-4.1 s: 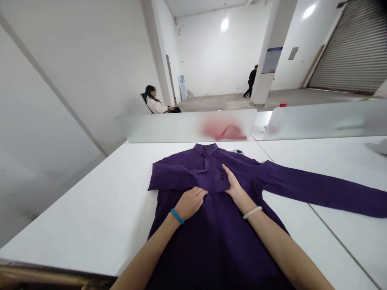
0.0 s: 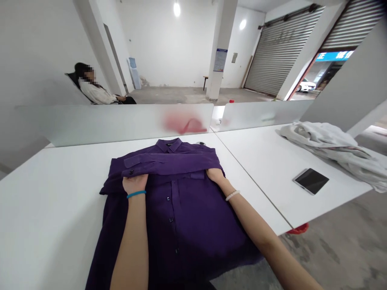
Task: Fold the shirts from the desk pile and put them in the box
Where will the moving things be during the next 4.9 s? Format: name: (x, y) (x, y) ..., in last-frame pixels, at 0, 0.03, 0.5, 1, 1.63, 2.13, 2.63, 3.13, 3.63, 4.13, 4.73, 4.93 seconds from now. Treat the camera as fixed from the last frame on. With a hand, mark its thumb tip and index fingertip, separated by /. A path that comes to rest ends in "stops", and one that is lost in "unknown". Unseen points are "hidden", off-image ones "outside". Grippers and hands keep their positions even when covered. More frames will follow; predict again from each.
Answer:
purple button-up shirt: (172, 205) (173, 206) (175, 206) (174, 213) (175, 215) (178, 238) (175, 206) (170, 177) (168, 188) (170, 200) (168, 204) (169, 203)
left hand: (127, 168)/(130, 157) (127, 168)/(130, 157) (74, 182)/(76, 170) outside outside outside (57, 260)/(72, 247) (153, 191)/(148, 180) (131, 219)/(129, 206) (124, 193)/(118, 190) (117, 181)/(114, 185) (118, 181)/(114, 185)
right hand: (206, 165)/(202, 157) (206, 165)/(201, 158) (210, 172)/(202, 169) (280, 264)/(274, 264) (256, 265)/(247, 249) outside (256, 182)/(241, 191) (191, 177)/(190, 167) (214, 184)/(217, 170) (225, 170)/(222, 166) (216, 164)/(216, 164) (222, 161)/(220, 160)

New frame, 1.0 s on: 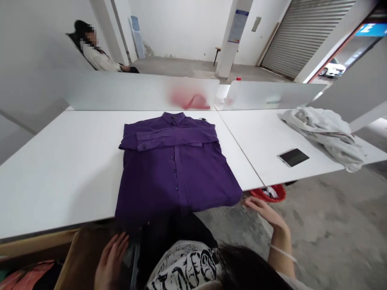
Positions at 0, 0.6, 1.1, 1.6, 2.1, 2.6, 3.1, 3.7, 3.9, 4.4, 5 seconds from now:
purple button-up shirt: (175, 169) (176, 170) (178, 184) (176, 162) (173, 145) (171, 153) (172, 162) (170, 166) (171, 165) (174, 167) (176, 162)
left hand: (116, 242)/(118, 234) (133, 224)/(130, 217) (129, 249)/(124, 248) (103, 174)/(110, 169) (160, 150)/(155, 142) (143, 167)/(141, 159) (137, 149)/(132, 147) (131, 141)/(128, 143) (131, 140)/(128, 143) (147, 150)/(144, 144) (161, 177)/(159, 164)
right hand: (247, 202)/(243, 203) (230, 203)/(227, 196) (237, 223)/(234, 223) (242, 147)/(229, 154) (190, 144)/(191, 137) (209, 152)/(213, 142) (220, 141)/(218, 138) (214, 137)/(214, 137) (219, 135)/(218, 135) (217, 142)/(215, 135) (203, 157)/(198, 148)

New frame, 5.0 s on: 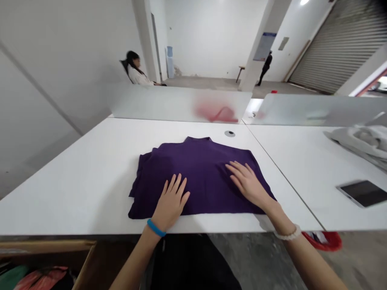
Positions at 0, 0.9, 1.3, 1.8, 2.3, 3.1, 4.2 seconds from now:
purple button-up shirt: (200, 177) (191, 177) (196, 179) (210, 189) (200, 184) (174, 183) (176, 186)
left hand: (186, 193)/(184, 177) (271, 222)/(267, 207) (269, 210)/(266, 206) (272, 225)/(275, 213) (184, 182)/(187, 173) (145, 176)/(142, 163) (164, 158)/(155, 159)
right hand: (236, 176)/(229, 164) (279, 234)/(268, 238) (287, 231)/(270, 227) (288, 218)/(275, 214) (246, 171)/(240, 164) (177, 214)/(178, 193) (209, 235)/(204, 216)

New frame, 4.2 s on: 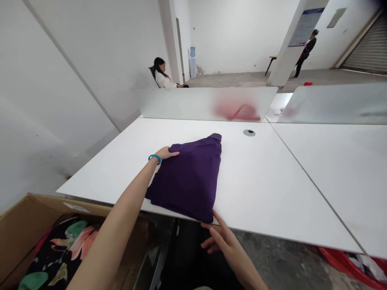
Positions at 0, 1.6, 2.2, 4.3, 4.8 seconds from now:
purple button-up shirt: (189, 179) (176, 191) (42, 287) hidden hidden
left hand: (179, 153)/(173, 153) (148, 156)/(156, 152) outside unknown
right hand: (214, 224)/(213, 209) (202, 213)/(201, 205) (88, 242)/(85, 228) (82, 244)/(86, 246) (78, 251)/(79, 252)

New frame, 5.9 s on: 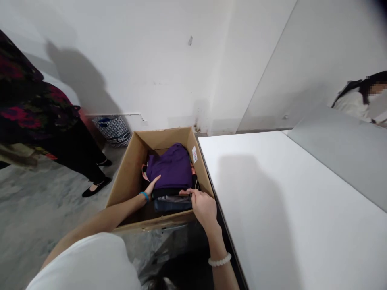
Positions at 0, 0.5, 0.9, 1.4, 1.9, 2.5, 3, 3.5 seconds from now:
purple button-up shirt: (171, 169) (170, 167) (173, 164) (176, 163) (180, 170) (182, 167) (179, 165) (176, 165)
stack of folded clothes: (172, 197) (172, 193) (174, 186) (169, 177) (162, 172) (159, 174) (159, 170) (156, 171)
left hand: (161, 175)/(161, 178) (162, 174)/(160, 175) (166, 168)/(164, 170) (172, 164)/(170, 163) (180, 175)/(180, 173) (164, 185)/(167, 187) (164, 185)/(169, 183) (166, 188)/(169, 181)
right hand: (195, 193)/(191, 192) (195, 192)/(192, 191) (195, 190)/(192, 190) (196, 191)/(191, 192) (183, 200)/(186, 178) (171, 202)/(180, 174) (175, 189)/(169, 176) (166, 188)/(164, 185)

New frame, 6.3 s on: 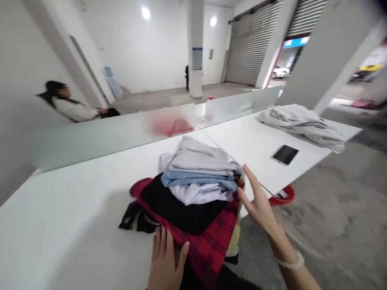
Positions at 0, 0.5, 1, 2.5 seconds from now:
purple button-up shirt: (128, 219) (168, 173) (200, 163) (263, 112)
stack of folded clothes: (193, 193) (207, 168) (231, 142) (245, 135)
left hand: (179, 249)/(170, 227) (205, 185)/(198, 177) (228, 151)/(224, 146) (180, 165)/(180, 162)
right hand: (237, 191)/(241, 168) (227, 186)/(229, 170) (244, 183)/(245, 172) (279, 112)/(283, 109)

